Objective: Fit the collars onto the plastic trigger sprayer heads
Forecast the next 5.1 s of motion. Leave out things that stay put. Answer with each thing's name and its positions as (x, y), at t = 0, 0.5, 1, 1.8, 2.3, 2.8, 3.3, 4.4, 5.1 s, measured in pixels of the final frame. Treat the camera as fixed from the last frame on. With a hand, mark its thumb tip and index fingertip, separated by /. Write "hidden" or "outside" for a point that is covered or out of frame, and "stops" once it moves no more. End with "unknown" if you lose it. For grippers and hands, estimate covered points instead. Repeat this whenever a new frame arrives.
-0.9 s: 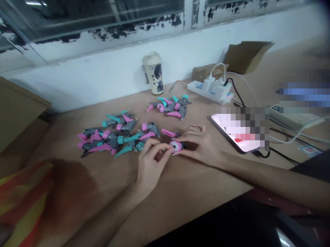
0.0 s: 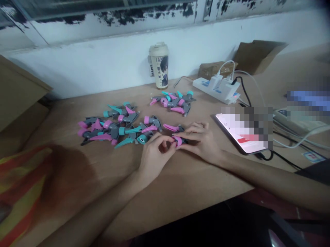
pink and gray trigger sprayer head: (183, 140) (183, 138) (183, 140) (148, 116) (136, 121) stops
pink and gray trigger sprayer head: (186, 107) (186, 107) (186, 107) (186, 107) (186, 107) (185, 114) (185, 122) (181, 141) (183, 145)
left hand: (174, 144)/(174, 145) (178, 148)/(180, 144) (177, 148)/(176, 150) (170, 150)/(168, 153) (168, 150)/(168, 151) (167, 147)/(168, 144) (170, 147)/(172, 149) (167, 144)/(166, 136) (171, 147)/(171, 143)
right hand: (177, 147)/(173, 136) (179, 145)/(174, 136) (178, 146)/(173, 135) (138, 121)/(138, 114) (129, 127)/(130, 115) unknown

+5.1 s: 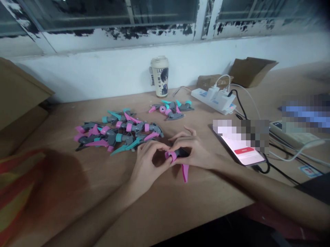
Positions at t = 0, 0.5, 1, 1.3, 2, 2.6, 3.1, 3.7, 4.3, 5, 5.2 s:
pink and gray trigger sprayer head: (180, 154) (181, 154) (179, 155) (179, 152) (180, 152) (178, 153) (180, 152) (178, 153) (179, 153) (180, 151) (183, 146)
left hand: (168, 156)/(169, 152) (168, 156)/(169, 152) (167, 156)/(169, 152) (168, 154)/(170, 149) (170, 154)/(172, 148) (172, 154)/(175, 148) (171, 151)/(173, 147) (169, 153)/(171, 150) (167, 150)/(172, 147) (166, 147)/(163, 146) (171, 141)/(165, 151)
right hand: (171, 166)/(170, 155) (171, 163)/(171, 156) (170, 159)/(172, 156) (170, 160)/(171, 153) (171, 166)/(171, 153) (169, 167)/(171, 154) (168, 163)/(172, 152) (166, 164)/(169, 154) (165, 157)/(170, 154) (171, 149)/(170, 149) (173, 146)/(172, 144)

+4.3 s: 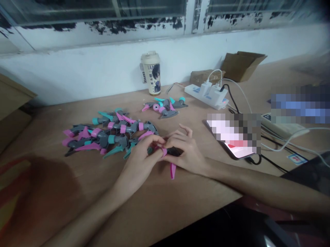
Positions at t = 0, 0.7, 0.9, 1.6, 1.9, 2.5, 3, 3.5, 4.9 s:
pink and gray trigger sprayer head: (173, 152) (173, 149) (175, 144) (175, 140) (172, 153) (173, 153) (175, 151) (172, 148) (113, 125)
pile of pink and teal sprayer heads: (109, 134) (109, 134) (109, 134) (109, 134) (109, 134) (109, 134) (109, 134) (109, 134) (88, 139)
white round gasket: hidden hidden hidden (156, 134) (162, 149) (166, 152) (166, 149) (167, 146) hidden
left hand: (162, 149)/(166, 146) (161, 146)/(157, 145) (165, 140)/(159, 150) (152, 134)/(152, 141) (159, 146)/(159, 155) (163, 153)/(162, 155) (167, 151)/(164, 156) (157, 150)/(161, 149) (47, 135)/(62, 138)
right hand: (160, 156)/(164, 153) (166, 148)/(165, 148) (167, 144)/(166, 142) (167, 149)/(167, 133) (166, 167)/(161, 148) (164, 166)/(164, 149) (166, 157)/(171, 146) (164, 156)/(171, 142) (103, 146)/(111, 118)

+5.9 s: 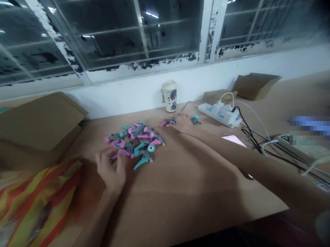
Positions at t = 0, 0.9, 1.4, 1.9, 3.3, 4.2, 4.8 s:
pink and gray trigger sprayer head: (181, 125) (192, 161) (189, 159) (189, 159) (185, 168) stops
teal and gray trigger sprayer head: (195, 120) (195, 120) (195, 120) (194, 123) (204, 133) stops
pink and gray trigger sprayer head: (169, 122) (169, 122) (170, 122) (171, 127) (178, 136) stops
teal and gray trigger sprayer head: hidden (184, 122) (178, 119) hidden (190, 135) stops
left hand: (120, 152)/(118, 152) (180, 159)/(180, 158) (175, 154)/(176, 154) (178, 157)/(179, 154) (181, 169)/(181, 162) (181, 170)/(181, 164) (178, 169)/(180, 165)
right hand: (166, 124)/(171, 119) (185, 169)/(184, 159) (166, 122)/(176, 115) (166, 129)/(168, 126) (177, 173)/(175, 163) (179, 176)/(177, 167) (180, 172)/(178, 167)

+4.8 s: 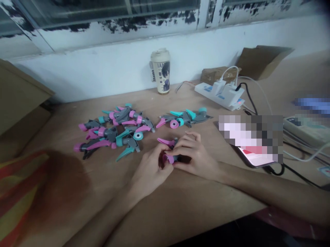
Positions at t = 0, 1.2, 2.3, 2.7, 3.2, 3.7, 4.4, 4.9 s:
pink and gray trigger sprayer head: (178, 158) (179, 146) (180, 149) (179, 152) (178, 151) (169, 134) (114, 131) hidden
white round gasket: hidden (166, 145) (173, 151) (170, 146) (167, 140) (163, 134) hidden hidden
left hand: (169, 160)/(172, 155) (162, 148)/(164, 151) (168, 154)/(169, 153) (168, 156)/(169, 156) (169, 156)/(171, 156) (147, 144)/(155, 144) (166, 159)/(168, 159) (165, 158)/(167, 160)
right hand: (171, 164)/(169, 158) (173, 154)/(170, 141) (175, 160)/(168, 146) (173, 162)/(167, 148) (171, 159)/(169, 148) (163, 142)/(161, 129) (113, 136)/(106, 127) (193, 111)/(192, 111)

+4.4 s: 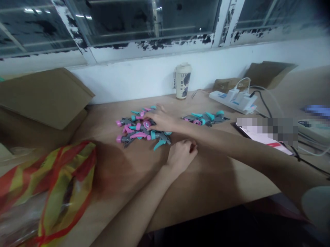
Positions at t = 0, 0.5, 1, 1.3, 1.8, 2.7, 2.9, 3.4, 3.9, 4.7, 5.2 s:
teal and gray trigger sprayer head: (218, 118) (218, 118) (215, 116) (229, 110) (206, 143) (207, 145) (206, 144) (207, 144) (206, 144) (210, 141) (212, 141)
left hand: (196, 148)/(196, 149) (195, 146)/(196, 149) (195, 144)/(196, 146) (199, 141)/(197, 141) (201, 143)/(196, 141) (204, 146)/(198, 142) (201, 146)/(200, 141) (201, 144)/(198, 139) (196, 144)/(198, 144) (200, 140)/(198, 141) (202, 143)/(203, 139)
right hand: (149, 128)/(144, 121) (215, 111)/(214, 111) (217, 109)/(219, 106) (222, 110)/(224, 108) (203, 149)/(197, 139) (204, 149)/(199, 141) (204, 147)/(200, 140) (205, 143)/(200, 137) (203, 145)/(197, 138) (208, 148)/(204, 134) (208, 147)/(204, 134)

